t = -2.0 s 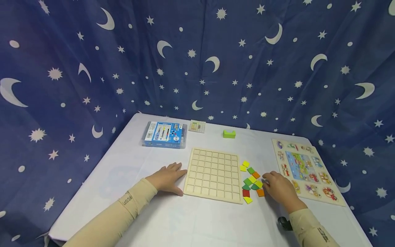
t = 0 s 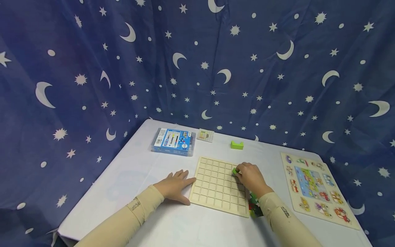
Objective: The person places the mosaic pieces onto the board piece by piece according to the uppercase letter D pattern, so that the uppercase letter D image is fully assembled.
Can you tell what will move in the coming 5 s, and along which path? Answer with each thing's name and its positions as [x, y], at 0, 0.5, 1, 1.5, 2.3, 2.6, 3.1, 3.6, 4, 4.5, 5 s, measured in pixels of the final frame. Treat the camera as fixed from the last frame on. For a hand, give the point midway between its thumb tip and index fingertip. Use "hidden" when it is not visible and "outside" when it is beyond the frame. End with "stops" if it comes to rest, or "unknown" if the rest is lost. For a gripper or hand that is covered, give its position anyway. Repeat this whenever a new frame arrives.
green square tile: [235, 172] [215, 167] [210, 166] stops
green square tile: [254, 193] [254, 193] [254, 193] [254, 193] [254, 193] [254, 193] [255, 194] [255, 194] [256, 194] [250, 187] [231, 175]
right hand: [236, 174] [216, 169] [211, 167] [209, 168] [232, 171] [248, 182] [253, 195] [253, 197] [253, 196] [248, 188] [230, 175]

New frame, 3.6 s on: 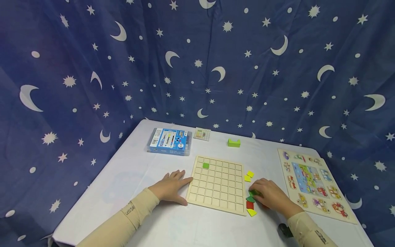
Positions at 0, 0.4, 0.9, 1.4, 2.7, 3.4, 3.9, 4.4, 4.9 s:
green square tile: [252, 192] [253, 192] [246, 185] [228, 173] [211, 167] stops
right hand: [250, 195] [250, 194] [245, 186] [226, 173] [210, 168] [217, 167] [242, 170] [250, 173] [250, 174]

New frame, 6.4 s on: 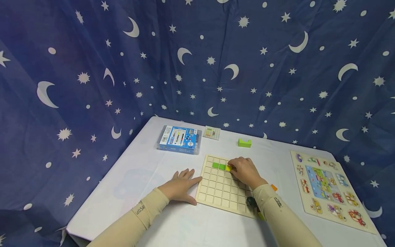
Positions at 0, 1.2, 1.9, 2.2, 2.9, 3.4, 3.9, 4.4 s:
yellow square tile: [258, 180] [258, 180] [258, 180] [259, 179] [219, 170] [214, 171] stops
right hand: [228, 169] [257, 179] [258, 180] [258, 179] [219, 171] [214, 170] [215, 170] [241, 178]

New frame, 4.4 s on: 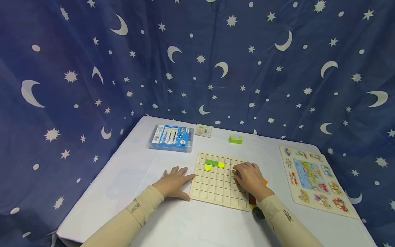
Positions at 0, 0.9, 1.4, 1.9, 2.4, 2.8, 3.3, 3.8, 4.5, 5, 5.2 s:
yellow square tile: [261, 186] [261, 186] [261, 186] [261, 186] [261, 186] [261, 186] [256, 184] [238, 176] [208, 172] stops
right hand: [233, 173] [261, 186] [262, 186] [261, 185] [262, 184] [262, 184] [256, 183] [239, 176] [209, 173] stops

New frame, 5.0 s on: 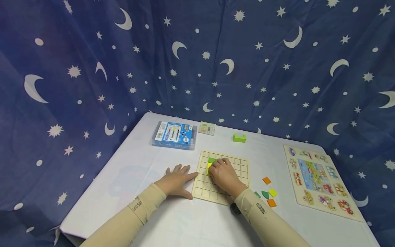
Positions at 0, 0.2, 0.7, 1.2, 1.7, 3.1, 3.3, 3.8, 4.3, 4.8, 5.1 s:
yellow square tile: [273, 193] [273, 193] [273, 193] [273, 193] hidden [272, 191] [271, 191] [260, 187] [242, 182] [219, 179] [210, 178]
right hand: [210, 172] [210, 172] [209, 171] [221, 173] [250, 181] [272, 193] [271, 192] [261, 187] [242, 182] [219, 179] [211, 179]

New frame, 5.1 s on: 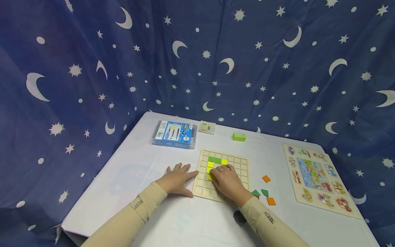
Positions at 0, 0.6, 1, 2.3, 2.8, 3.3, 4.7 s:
orange square tile: [266, 178] [266, 178] [266, 178] [266, 178] [266, 178] [266, 178] [232, 178]
right hand: [211, 177] [208, 176] [209, 176] [261, 175] [263, 178] [264, 178] [229, 177]

